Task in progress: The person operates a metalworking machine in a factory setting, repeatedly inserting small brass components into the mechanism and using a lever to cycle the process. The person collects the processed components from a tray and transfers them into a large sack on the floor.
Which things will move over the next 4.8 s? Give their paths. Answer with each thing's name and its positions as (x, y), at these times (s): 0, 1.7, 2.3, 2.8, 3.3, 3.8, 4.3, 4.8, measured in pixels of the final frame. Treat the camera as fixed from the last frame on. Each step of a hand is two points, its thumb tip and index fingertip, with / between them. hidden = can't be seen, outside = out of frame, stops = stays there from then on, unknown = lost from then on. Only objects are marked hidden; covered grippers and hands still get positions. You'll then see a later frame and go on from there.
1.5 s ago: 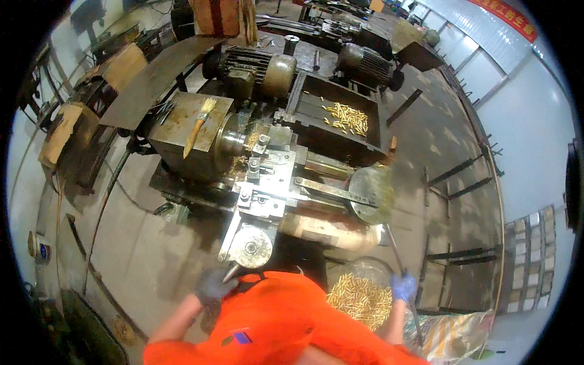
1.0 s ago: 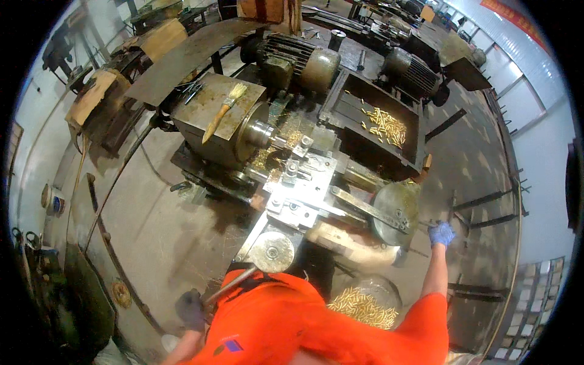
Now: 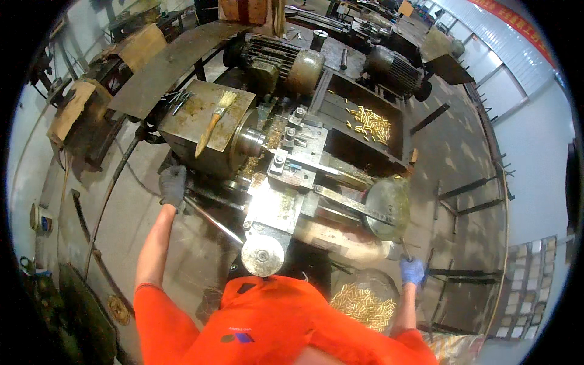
chrome cross-slide lever with black grip: (210, 217) (223, 221) stops
long feed lever on round disc: (409, 259) (443, 212) stops
long steel chuck clamping lever: (105, 203) (105, 203) (105, 203) (105, 203) (105, 202) (114, 193) (117, 187) (115, 183)
left hand: (183, 167)/(181, 169) (182, 187)/(182, 187) (184, 201)/(180, 195) (179, 214)/(177, 211) (120, 204)/(119, 197) (94, 215)/(100, 225) (96, 217)/(97, 226) (94, 212)/(97, 218)
right hand: (403, 256)/(409, 262) (355, 184)/(363, 173) (293, 152)/(300, 138) (289, 151)/(298, 138) (328, 165)/(337, 150) (322, 172)/(329, 159) (278, 165)/(292, 158) (256, 160)/(271, 151)

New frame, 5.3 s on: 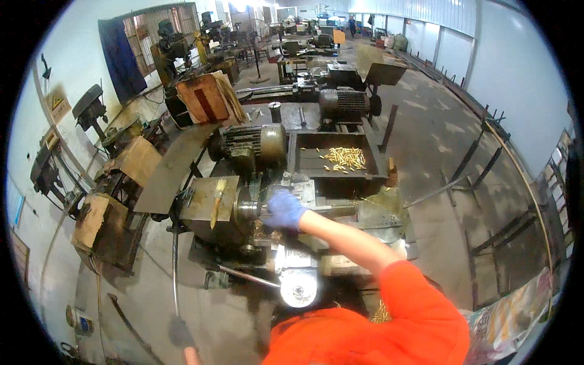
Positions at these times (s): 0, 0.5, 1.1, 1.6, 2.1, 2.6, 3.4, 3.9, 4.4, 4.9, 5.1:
wooden-handled paintbrush: (216, 201) (216, 201) (209, 208) (269, 200) (270, 198) (270, 189) (212, 198) stops
left hand: (174, 314)/(182, 325) (199, 232)/(190, 222) (210, 215)/(208, 210) (268, 204)/(267, 199) (273, 208)/(268, 205) (266, 189)/(265, 187) (201, 207)/(198, 199) (188, 209)/(185, 200) (192, 229)/(187, 220) (247, 250)/(246, 243) (315, 256)/(310, 253)
right hand: (264, 219)/(278, 213) (319, 194)/(321, 174) (343, 267)/(348, 257) (347, 270)/(352, 263) (357, 270)/(361, 265) (369, 272)/(373, 268) (411, 276)/(414, 276) (418, 300)/(420, 303) (412, 301)/(415, 301) (409, 269)/(408, 269) (348, 270)/(350, 262)

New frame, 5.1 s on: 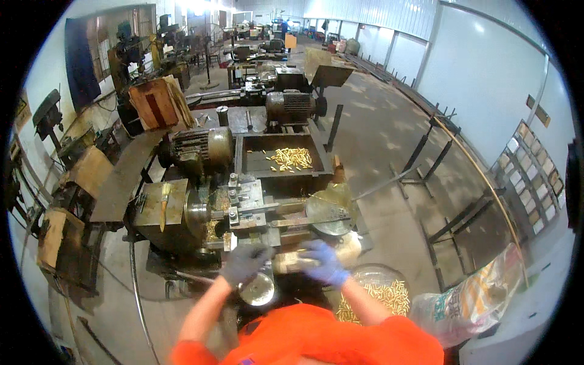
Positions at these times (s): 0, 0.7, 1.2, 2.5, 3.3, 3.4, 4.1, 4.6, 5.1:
long feed lever on round disc: (387, 182) (387, 182) (387, 182) (387, 182) (387, 182) (387, 182) (387, 182) (393, 195) (398, 238)
long steel chuck clamping lever: (137, 299) (137, 299) (137, 299) (139, 306) (110, 297) (109, 292) (113, 298) stops
small brass component: (300, 252) (272, 265) (247, 234) (212, 216) hidden hidden (212, 213) stops
left hand: (268, 253)/(264, 251) (271, 264)/(271, 268) (162, 276)/(161, 280) (156, 336)/(152, 339) (113, 317)/(112, 317) (118, 303)/(115, 303) (163, 281)/(161, 279) (181, 263)/(179, 265) (166, 257)/(166, 259)
right hand: (303, 265)/(304, 256) (276, 278)/(276, 272) (256, 249)/(257, 241) (213, 227)/(222, 214) (210, 225)/(223, 214) (214, 221)/(221, 214) (353, 220)/(358, 217) (378, 204)/(382, 197) (401, 244)/(409, 242)

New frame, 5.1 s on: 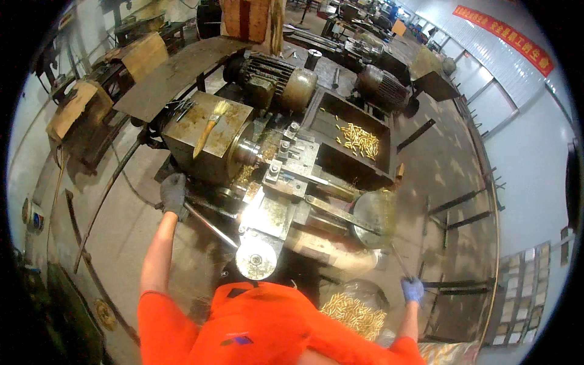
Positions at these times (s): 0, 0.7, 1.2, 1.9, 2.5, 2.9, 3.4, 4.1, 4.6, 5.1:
chrome cross-slide lever with black grip: (207, 223) (206, 219) (206, 216) (198, 224) (183, 263) (182, 261) (184, 259) (193, 259) (197, 259) (197, 260)
long feed lever on round disc: (407, 274) (401, 296) (398, 297) (420, 242) (410, 274) (409, 281) (407, 281) (410, 283) stops
left hand: (183, 175)/(182, 175) (183, 171)/(182, 172) (185, 171)/(183, 173) (183, 185)/(179, 187) (157, 247)/(157, 249) (155, 245)/(155, 248) (156, 244)/(156, 247) (182, 235)/(180, 235) (193, 237)/(191, 236) (193, 237)/(191, 236)
right hand: (407, 281)/(413, 283) (405, 316)/(408, 321) (398, 318)/(404, 321) (417, 243)/(425, 240) (427, 290)/(430, 291) (421, 298)/(425, 299) (417, 300)/(423, 301) stops

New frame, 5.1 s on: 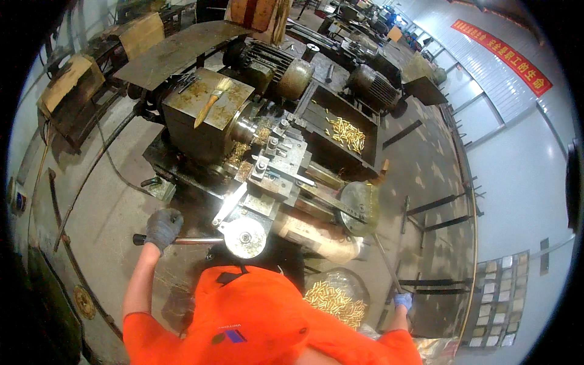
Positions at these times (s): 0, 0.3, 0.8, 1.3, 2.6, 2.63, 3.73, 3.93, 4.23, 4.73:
long feed lever on round disc: (392, 276) (393, 276) (392, 277) (391, 276) (385, 284) (390, 285) (386, 286) (384, 288) (381, 287) (376, 296)
right hand: (397, 292)/(402, 297) (396, 294)/(402, 298) (396, 297)/(401, 299) (393, 299)/(400, 301) (388, 306)/(394, 308) (390, 308)/(396, 309) (385, 311)/(391, 314) (383, 312)/(389, 315) (380, 313)/(387, 316) (378, 315)/(382, 319)

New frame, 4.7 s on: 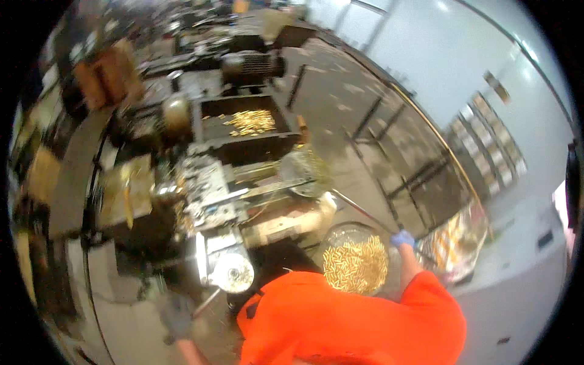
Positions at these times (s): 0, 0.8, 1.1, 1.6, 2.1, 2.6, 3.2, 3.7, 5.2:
chrome cross-slide lever with black grip: (203, 307) (187, 313) (192, 325) (218, 339) (233, 356) (234, 354) (224, 320) (222, 317) (230, 311)
long feed lever on round disc: (379, 224) (364, 187) (358, 162) (354, 154) (365, 167) (366, 172) (373, 201) (380, 208) (379, 210)
left hand: (178, 297)/(173, 295) (156, 323)/(163, 336) (169, 329)/(173, 330) (200, 351)/(207, 355) outside outside (234, 313)/(230, 309) (233, 314)/(228, 311) (239, 311)/(234, 305)
right hand: (393, 237)/(399, 237) (357, 186)/(361, 185) (351, 159)/(354, 160) (352, 155)/(356, 151) (361, 166)/(367, 167) (363, 171)/(370, 173) (366, 201)/(372, 202) (388, 210)/(393, 210) (399, 221)/(405, 221)

